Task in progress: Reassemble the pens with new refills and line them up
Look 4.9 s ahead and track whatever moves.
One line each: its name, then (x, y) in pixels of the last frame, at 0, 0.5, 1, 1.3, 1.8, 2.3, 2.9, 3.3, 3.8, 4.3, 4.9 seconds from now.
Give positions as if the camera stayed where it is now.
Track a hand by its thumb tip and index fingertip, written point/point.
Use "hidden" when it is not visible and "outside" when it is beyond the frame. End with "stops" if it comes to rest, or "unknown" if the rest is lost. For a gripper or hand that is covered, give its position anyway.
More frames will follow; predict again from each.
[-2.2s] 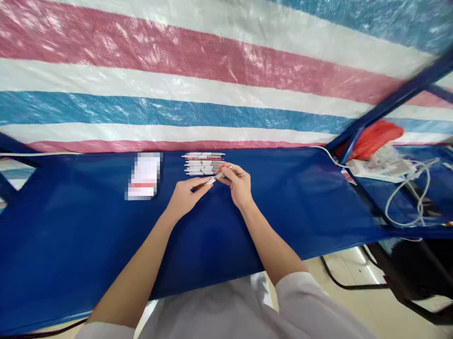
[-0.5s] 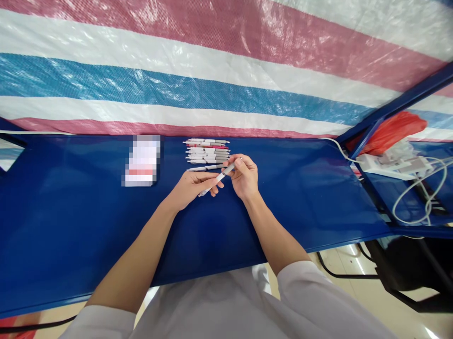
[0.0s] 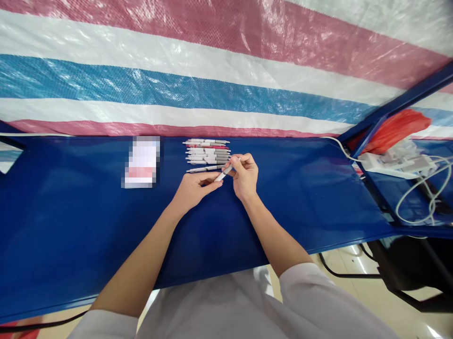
left hand: (222, 183)/(223, 177) (222, 183)/(226, 185) (222, 183)/(224, 181) (223, 186)/(226, 188) (219, 180)/(223, 174) (222, 185)/(225, 186) (217, 177)/(222, 174) (222, 181)/(225, 189) (217, 176)/(221, 176) (218, 180)/(222, 188) (216, 176)/(220, 179)
right hand: (233, 156)/(238, 162) (231, 161)/(230, 157) (228, 160)/(233, 159) (233, 163)/(231, 162) (230, 157)/(235, 161) (233, 165)/(234, 165) (229, 158)/(233, 158) (231, 161)/(231, 160) (229, 157)/(233, 160) (229, 162)/(230, 160) (229, 160)/(228, 155)

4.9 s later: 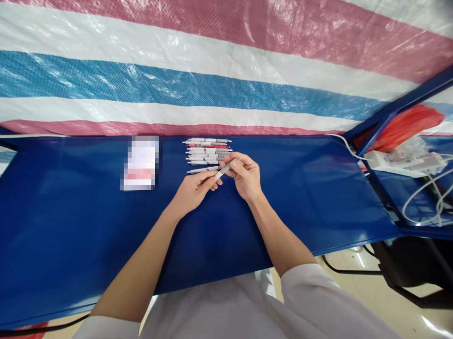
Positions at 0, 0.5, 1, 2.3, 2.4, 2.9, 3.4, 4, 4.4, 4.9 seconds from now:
white pen with grey grip: (219, 174) (220, 173) (220, 171) (193, 164) (196, 163) (229, 161) (242, 162) stops
left hand: (218, 178)/(222, 180) (217, 178)/(220, 172) (216, 175)/(219, 170) (177, 154)/(185, 157) (178, 155)/(188, 157) (218, 178)/(220, 172) (224, 198)/(227, 186) (223, 200)/(226, 183) stops
right hand: (231, 161)/(231, 155) (232, 161)/(234, 158) (232, 158)/(233, 154) (216, 170)/(214, 163) (220, 166)/(220, 158) (254, 148)/(248, 146) (269, 145)/(262, 149) (274, 155)/(266, 164) (270, 155)/(263, 165) (268, 155)/(265, 163)

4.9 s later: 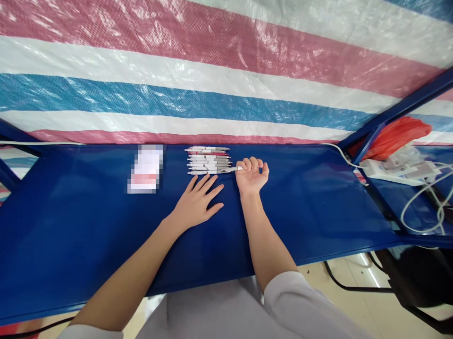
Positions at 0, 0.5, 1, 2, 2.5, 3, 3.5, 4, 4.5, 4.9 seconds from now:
white pen with grey grip: (239, 169) (239, 167) (237, 168) (237, 169) (238, 168) (238, 169) (234, 172) (235, 169) (231, 157) (241, 155)
right hand: (264, 162)/(261, 169) (265, 161)/(262, 168) (263, 162)/(260, 169) (263, 162)/(260, 171) (265, 162)/(261, 171) (267, 162)/(261, 170) (269, 161)/(258, 171) (262, 155)/(255, 163) (229, 170)/(219, 164) (240, 169)/(232, 167)

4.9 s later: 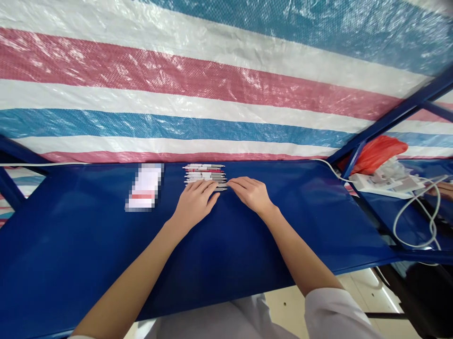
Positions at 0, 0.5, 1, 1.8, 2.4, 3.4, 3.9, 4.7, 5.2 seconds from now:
white pen with grey grip: (235, 173) (243, 170) (244, 165) (243, 164) (244, 164) (250, 164) stops
white pen barrel with refill: (217, 189) (217, 189) (217, 189) (217, 189) (217, 189) (217, 189) (217, 189) (208, 195) (201, 199)
left hand: (218, 192)/(218, 185) (220, 211)/(221, 200) (219, 213)/(219, 201) (219, 214)/(220, 201) (219, 214)/(219, 201) (204, 217)/(205, 206) (204, 197)/(207, 192) (204, 194)/(208, 194) (195, 200)/(199, 199)
right hand: (234, 187)/(227, 184) (250, 171)/(243, 168) (250, 166)/(244, 164) (247, 165)/(243, 163) (245, 166)/(242, 163) (215, 212)/(210, 208) (216, 212)/(211, 209) (218, 209)/(213, 206) (217, 204)/(213, 201)

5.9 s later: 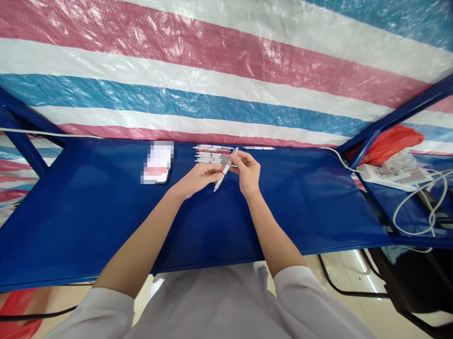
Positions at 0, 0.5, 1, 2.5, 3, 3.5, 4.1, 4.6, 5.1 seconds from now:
grey pen grip section: (232, 156) (230, 161) stops

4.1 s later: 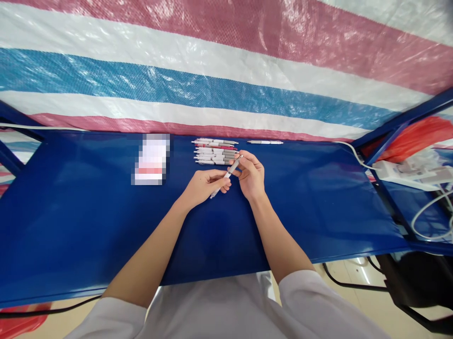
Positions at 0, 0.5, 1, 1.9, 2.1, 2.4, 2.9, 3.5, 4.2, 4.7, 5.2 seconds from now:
white pen barrel with refill: (225, 178) (224, 182) (223, 182) (222, 179) (223, 179) (222, 179) (222, 184) (220, 189) (212, 177) (214, 177) (210, 174)
grey pen grip section: (235, 164) (233, 165) (234, 163) (233, 163) (233, 163) (232, 164) (238, 160) (259, 143) (227, 165) (228, 166) (230, 167)
left hand: (230, 180)/(231, 179) (230, 179)/(232, 184) (229, 178)/(231, 178) (230, 179)/(231, 179) (229, 179)/(230, 177) (230, 178)/(229, 175) (231, 179)/(233, 175) (228, 180)/(228, 178) (216, 170)/(216, 165) (218, 170)/(217, 164) (214, 167)/(213, 162)
right hand: (240, 158)/(240, 153) (236, 159)/(236, 154) (238, 157)/(238, 152) (237, 158)/(237, 152) (236, 158)/(237, 153) (234, 160)/(237, 155) (241, 156)/(242, 148) (262, 142)/(263, 133) (233, 170)/(225, 169) (231, 167)/(224, 168) (231, 158)/(227, 151)

